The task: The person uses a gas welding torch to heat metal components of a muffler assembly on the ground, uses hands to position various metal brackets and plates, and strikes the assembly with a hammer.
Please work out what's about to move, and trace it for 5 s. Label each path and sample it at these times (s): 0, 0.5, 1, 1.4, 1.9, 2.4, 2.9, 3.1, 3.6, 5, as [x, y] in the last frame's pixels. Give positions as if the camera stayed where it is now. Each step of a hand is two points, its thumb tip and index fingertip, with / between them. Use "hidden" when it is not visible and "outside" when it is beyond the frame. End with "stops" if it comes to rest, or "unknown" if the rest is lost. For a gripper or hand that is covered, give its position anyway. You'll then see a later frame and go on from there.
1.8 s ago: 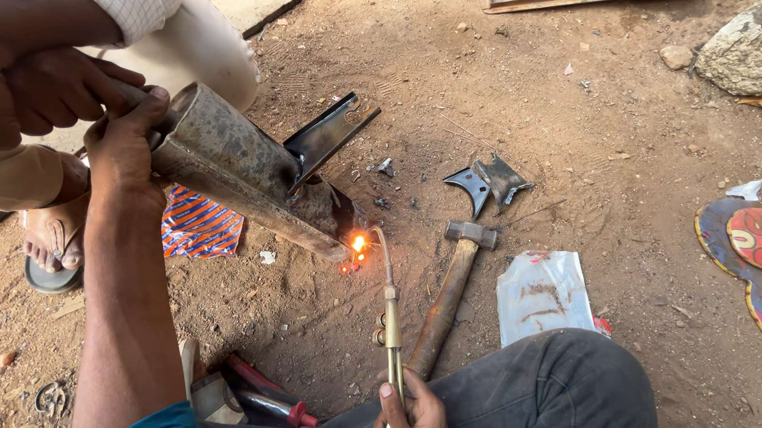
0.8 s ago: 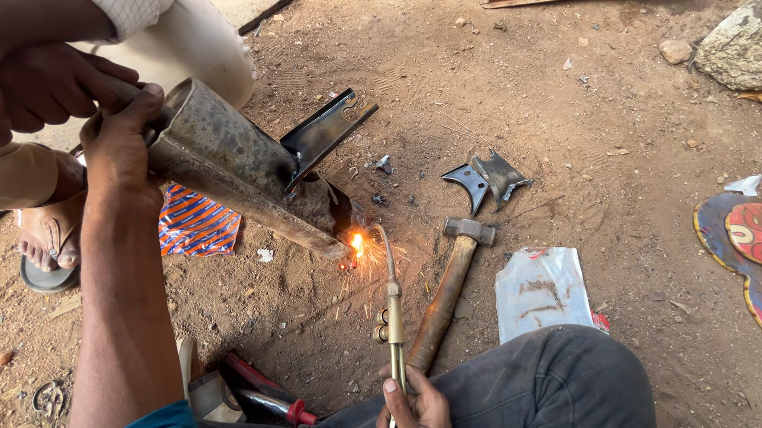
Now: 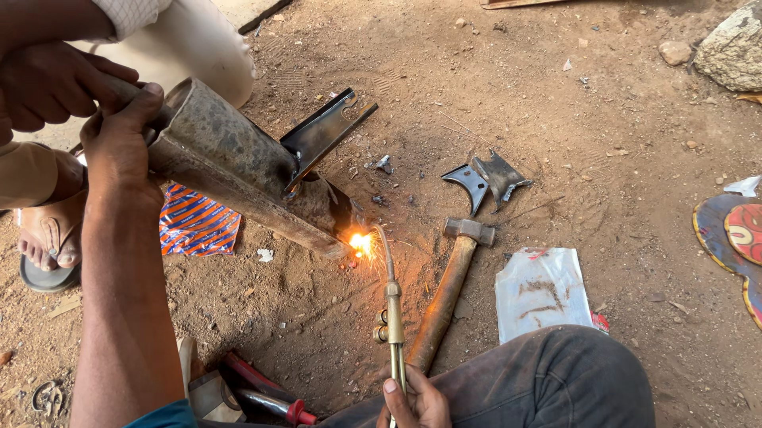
brass gas welding torch: [394, 313] [398, 312] [399, 312] [391, 314] [384, 314] [385, 316] [387, 311] [388, 310] [389, 311] outside
left hand: [154, 90]/[140, 88] [155, 89]/[146, 86] [161, 88]/[147, 82] [165, 85]/[150, 81] [166, 81]/[153, 78] [166, 80]/[153, 77] [166, 79]/[156, 79] [164, 78]/[158, 79] [164, 81]/[156, 83] [169, 97]/[147, 89]
right hand: [387, 382]/[382, 375] [390, 380]/[385, 372] [393, 383]/[387, 374] [386, 388]/[384, 375] [379, 385]/[384, 364] [380, 386]/[387, 364] [382, 383]/[384, 363] [383, 381]/[384, 363] [383, 381]/[383, 370] outside

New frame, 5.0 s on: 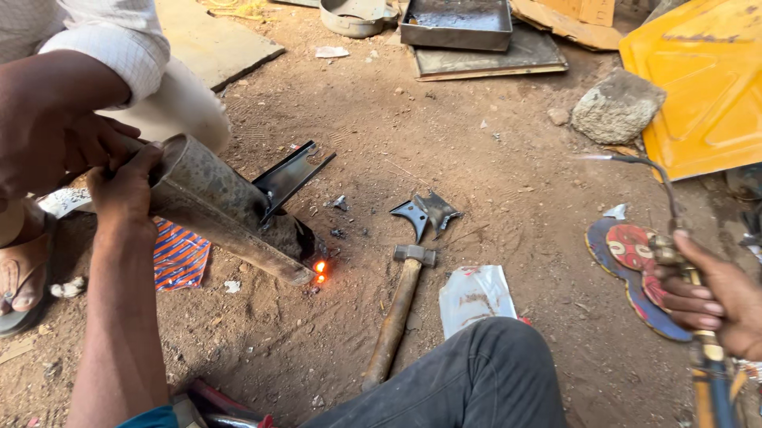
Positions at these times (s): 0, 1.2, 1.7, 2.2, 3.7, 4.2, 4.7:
brass gas welding torch: [683, 264] outside [702, 406] [666, 382] hidden hidden hidden
rusty muffler with welded bracket: [233, 214] hidden [226, 228] [233, 229] [194, 296] stops
dark blue curved metal plate with holes: [412, 215] [412, 215] [412, 215] [412, 215] [321, 222] [295, 251] [289, 256]
right hand: [678, 235]/[660, 271] outside [678, 414]/[672, 386] unknown

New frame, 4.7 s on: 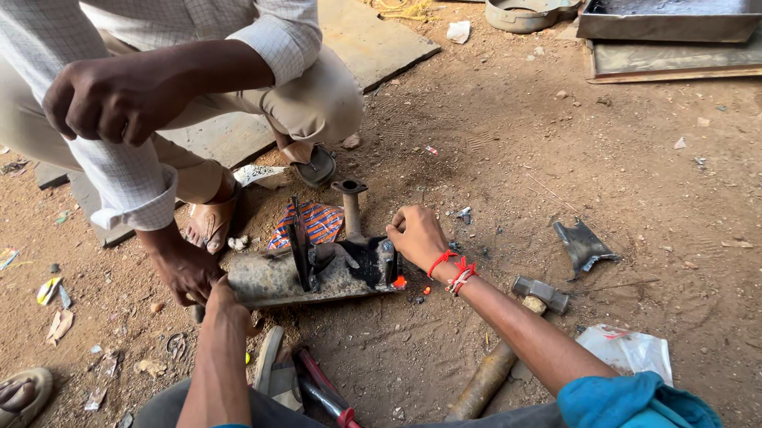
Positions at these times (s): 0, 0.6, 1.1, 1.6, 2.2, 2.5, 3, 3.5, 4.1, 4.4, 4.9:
rusty muffler with welded bracket: [312, 272] [314, 275] [300, 267] [300, 267] [300, 267] [300, 267] [300, 267] [294, 280] [294, 274] stops
left hand: [224, 274]/[242, 279] [206, 260]/[212, 254] [167, 284]/[147, 256] [183, 282]/[177, 260] [189, 283]/[186, 262] [188, 283]/[184, 261] [254, 303]/[256, 282] [385, 269]/[376, 253] [381, 265]/[376, 257] stops
right hand: [388, 228]/[394, 229] [385, 226]/[389, 224] [378, 228]/[383, 224] [381, 226]/[383, 224] [380, 226]/[382, 225] [378, 224]/[380, 224] [379, 222]/[382, 221] [379, 225]/[382, 226] [387, 199]/[393, 198] [425, 174]/[427, 174] [468, 154]/[468, 154]

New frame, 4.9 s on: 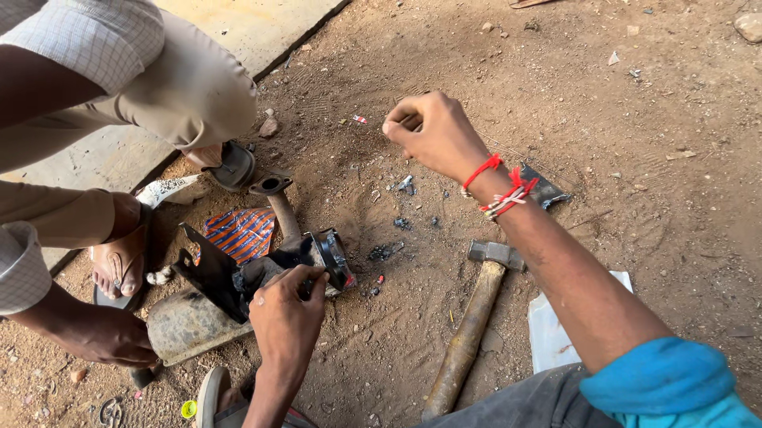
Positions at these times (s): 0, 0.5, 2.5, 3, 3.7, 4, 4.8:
brass gas welding torch: hidden hidden outside [752, 404] [527, 264] [437, 330] [426, 350]
rusty muffler with welded bracket: [235, 304] [234, 303] [274, 278] [250, 317] [242, 310] stops
left hand: [324, 275]/[318, 269] [323, 276]/[321, 271] [318, 341]/[303, 309] [327, 299]/[332, 280] [333, 293]/[333, 275] [332, 293]/[328, 275] [323, 286]/[326, 269]
right hand: [387, 128]/[390, 128] [401, 146]/[403, 142] outside [634, 336]/[635, 333] [491, 292]/[500, 300] [417, 347]/[430, 358] [405, 365]/[416, 377]

